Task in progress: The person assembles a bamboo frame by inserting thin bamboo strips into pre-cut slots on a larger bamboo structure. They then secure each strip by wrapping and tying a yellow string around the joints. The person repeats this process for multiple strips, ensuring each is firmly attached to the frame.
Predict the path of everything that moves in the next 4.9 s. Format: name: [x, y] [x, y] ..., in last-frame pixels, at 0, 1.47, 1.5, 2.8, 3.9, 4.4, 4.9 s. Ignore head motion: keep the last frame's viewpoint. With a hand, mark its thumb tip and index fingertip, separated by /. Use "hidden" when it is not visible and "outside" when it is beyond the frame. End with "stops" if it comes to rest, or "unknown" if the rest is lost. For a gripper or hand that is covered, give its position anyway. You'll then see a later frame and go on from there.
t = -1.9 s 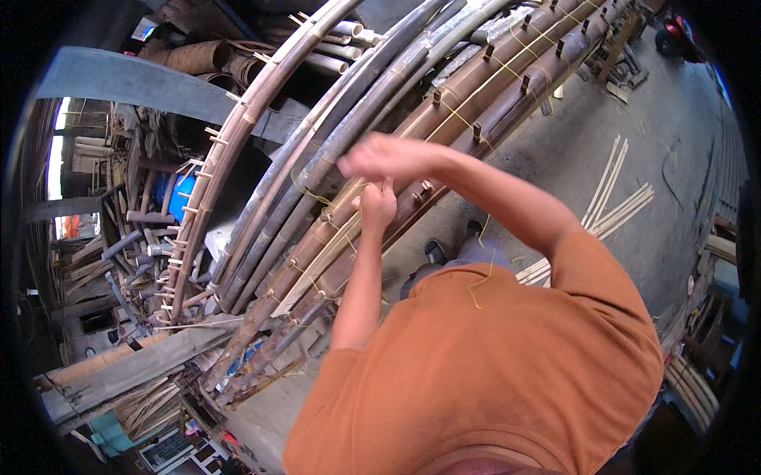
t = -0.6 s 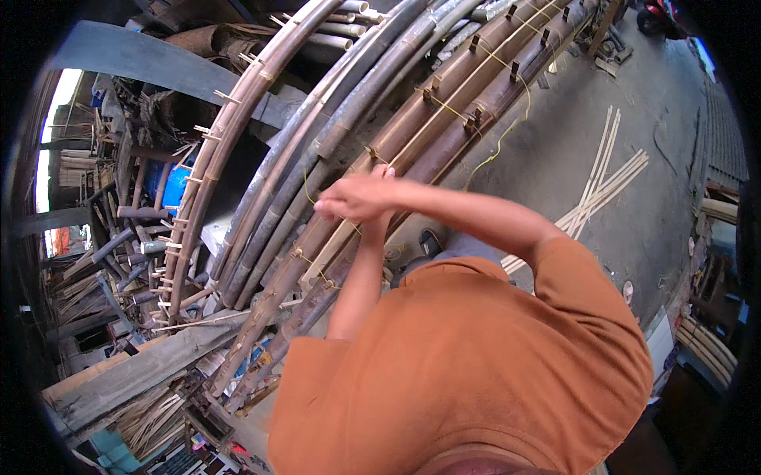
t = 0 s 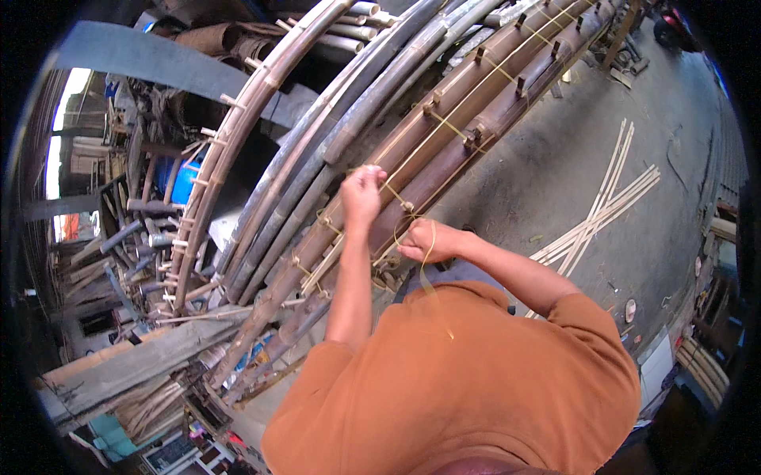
yellow string: [339, 232] [351, 242] [351, 241] [343, 215] [352, 226] hidden hidden
yellow string: hidden hidden hidden hidden [282, 301] [325, 224] [452, 257]
left hand: [371, 169]/[378, 168] [340, 229]/[345, 233] [339, 229]/[343, 231] [260, 185]/[271, 179] [315, 271]/[322, 269] [299, 214]/[302, 217] [348, 189]/[348, 175]
right hand: [402, 251]/[422, 252] [358, 296]/[372, 293] [365, 297]/[378, 293] [357, 234]/[358, 209] [294, 321]/[315, 316] [337, 273]/[336, 249] [557, 251]/[545, 271]

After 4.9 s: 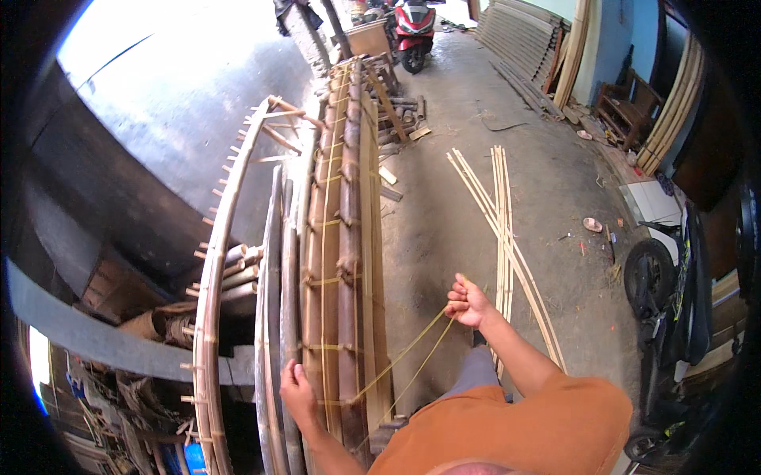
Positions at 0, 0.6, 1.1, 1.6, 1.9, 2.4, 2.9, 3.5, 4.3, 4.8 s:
long thin bamboo strip: hidden [512, 238] [502, 253] [504, 227] [506, 167] [381, 103] [323, 171] [332, 114] [334, 87] [334, 81]
left hand: [298, 367]/[293, 361] [455, 278]/[448, 282] [456, 283]/[446, 283] [454, 280]/[446, 281] [456, 277]/[452, 287] [400, 188]/[402, 193] [304, 261]/[309, 280] [326, 123]/[321, 128] [340, 87]/[338, 90] [344, 85]/[342, 87]
right hand: [458, 275]/[466, 293] [513, 278]/[511, 287] [501, 275]/[503, 278] [502, 262]/[507, 262] [511, 191]/[513, 190] [381, 108]/[376, 110] [340, 159]/[340, 167] [368, 98]/[368, 94] [388, 99]/[386, 102] [358, 77]/[356, 80]

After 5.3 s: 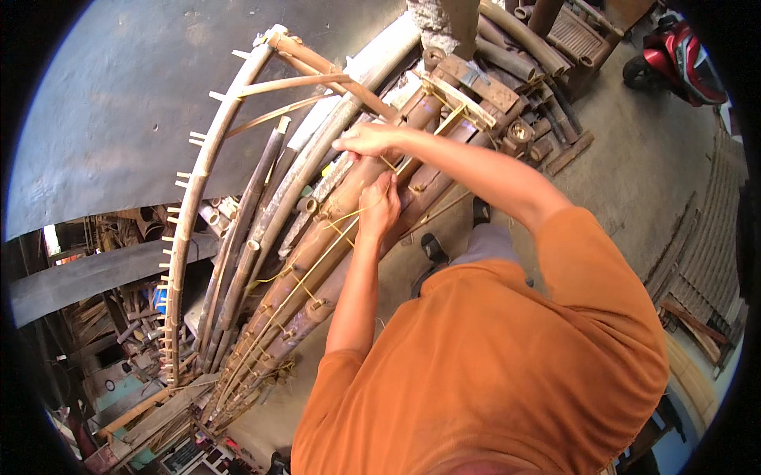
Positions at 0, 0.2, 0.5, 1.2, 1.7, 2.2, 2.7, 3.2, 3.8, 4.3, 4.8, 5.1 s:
long thin bamboo strip: [285, 299] [289, 302] [294, 295] [325, 268] [327, 272] [299, 306] [280, 330] [272, 342] [276, 328] [276, 328] [250, 367] [254, 366]
yellow string: [380, 166] [402, 192] [395, 174] stops
yellow string: [455, 107] [455, 107] [455, 107] [472, 90] [433, 103] [451, 117] [455, 108] [455, 108] [455, 108] hidden hidden hidden
yellow string: [340, 232] [340, 232] [340, 232] [340, 232] [340, 232] [346, 237] [351, 243] [258, 306] [358, 250] [341, 238] stops
yellow string: [302, 285] [302, 285] [302, 285] [302, 285] [302, 285] [302, 285] [302, 285] [302, 285] [302, 285] [302, 285] [287, 294] [249, 301]
left hand: [395, 177]/[394, 180] [392, 178]/[391, 181] [338, 110]/[349, 111] [448, 126]/[440, 123] [440, 121]/[436, 121] [391, 76]/[387, 79] [341, 238]/[340, 229] [347, 239]/[345, 231] [331, 222]/[339, 223] [281, 230]/[283, 224] [311, 278]/[308, 272] [306, 282]/[309, 274]
right hand: [336, 147]/[355, 158] [398, 231]/[420, 234] [428, 243]/[445, 241] [464, 97]/[458, 120] [439, 124]/[454, 131] [478, 184]/[488, 185] [393, 235]/[382, 241] [266, 306]/[282, 299] [377, 291]/[393, 289] [369, 295]/[371, 289] [261, 323]/[271, 317] [265, 297]/[283, 299]

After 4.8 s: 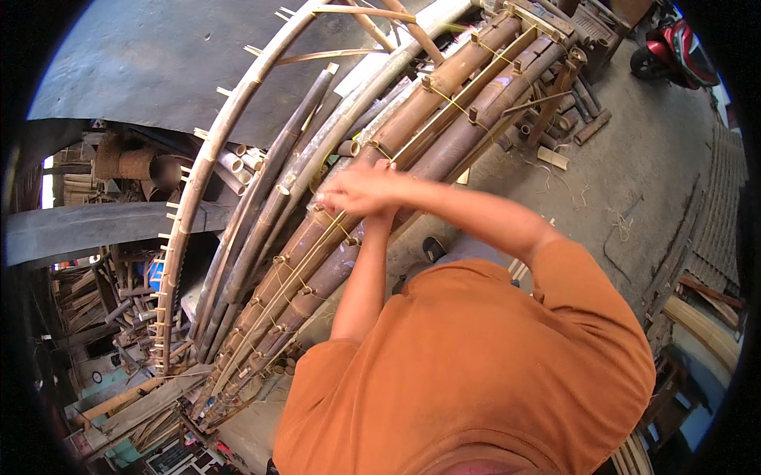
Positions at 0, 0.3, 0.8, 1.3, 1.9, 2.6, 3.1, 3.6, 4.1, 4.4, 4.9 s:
long thin bamboo strip: [295, 273] [297, 280] [292, 283] [291, 284] [290, 295] [288, 275] [288, 268] [290, 269] [293, 268] [291, 271] [289, 286]
yellow string: [375, 160] [323, 158] [391, 170] [394, 164] stops
left hand: [392, 164]/[386, 160] [383, 170]/[383, 169] [348, 122]/[349, 124] [338, 228]/[336, 221] [359, 199]/[348, 187] [386, 182]/[380, 176] [389, 178]/[384, 172] [390, 175]/[386, 175] [389, 177]/[388, 175] [388, 178]/[385, 173] [323, 230]/[320, 224]
right hand: [325, 204]/[335, 208] [343, 161]/[363, 174] [416, 233]/[432, 234] [387, 268]/[387, 259] [417, 177]/[415, 171] [408, 161]/[403, 154] [407, 160]/[405, 149] [409, 163]/[408, 153] [408, 159]/[403, 147] [408, 161]/[408, 150] [404, 157]/[410, 149]

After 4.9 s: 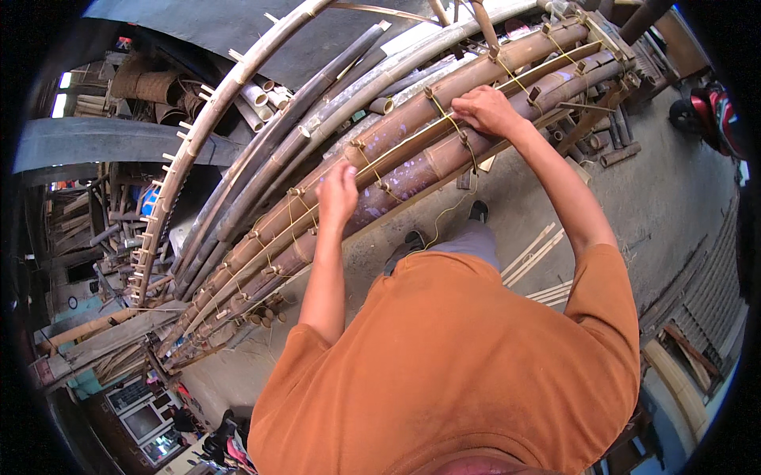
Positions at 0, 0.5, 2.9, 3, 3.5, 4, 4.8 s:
long thin bamboo strip: [309, 214] [309, 217] [309, 216] [318, 207] [315, 207] [309, 214] [322, 203]
yellow string: hidden [310, 207] [320, 209] [302, 221] [281, 198] [311, 213] [311, 208]
left hand: [352, 169]/[349, 163] [378, 172]/[374, 160] [306, 213]/[301, 203] [322, 212]/[318, 202] [316, 205]/[318, 201] [288, 150]/[292, 154] [277, 245]/[276, 235]
right hand: [457, 116]/[464, 109] [403, 192]/[391, 198] [355, 230]/[346, 232] [336, 219]/[329, 214] [257, 185]/[276, 196] [326, 273]/[345, 274] [268, 252]/[272, 258]

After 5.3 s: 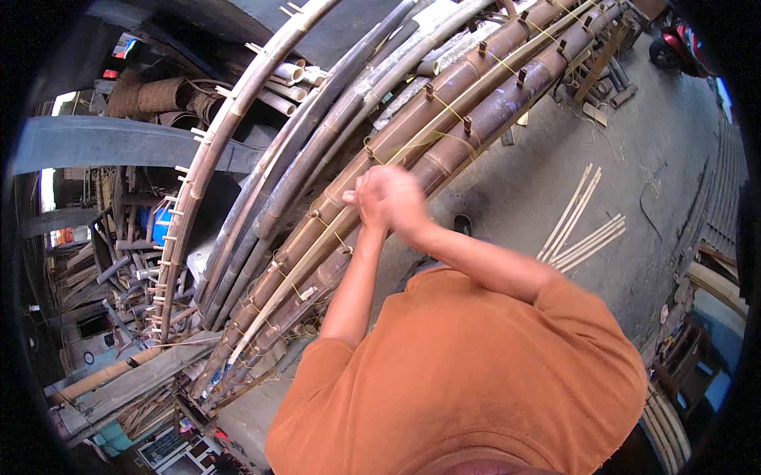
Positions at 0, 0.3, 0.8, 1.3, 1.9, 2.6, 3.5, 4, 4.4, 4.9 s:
long thin bamboo strip: [447, 112] [452, 107] [450, 108] [450, 108] [446, 110] [450, 108] [388, 165] [387, 168] [385, 177] [385, 177]
yellow string: [289, 280] [289, 280] [289, 280] [289, 280] [289, 280] [289, 280] [294, 285] [277, 257] [295, 282] [308, 266]
yellow string: [383, 164] [331, 185] [391, 173] [333, 230] stops
yellow string: [332, 232] [332, 232] hidden hidden [343, 229] [345, 241] hidden hidden hidden hidden
left hand: [392, 177]/[382, 170] [387, 171]/[385, 165] [352, 127]/[363, 127] [322, 151]/[322, 148] [342, 235]/[333, 225] [332, 226]/[336, 223] [299, 277]/[295, 270] [294, 269]/[294, 262] [266, 253]/[273, 249] [273, 217]/[277, 217]
right hand: [376, 176]/[368, 186] [348, 140]/[373, 136] [413, 234]/[427, 233] [411, 150]/[409, 157] [390, 233]/[382, 234] [354, 286]/[374, 284] [336, 285]/[327, 285] [245, 275]/[259, 269] [303, 331]/[316, 328] [336, 320]/[345, 315]

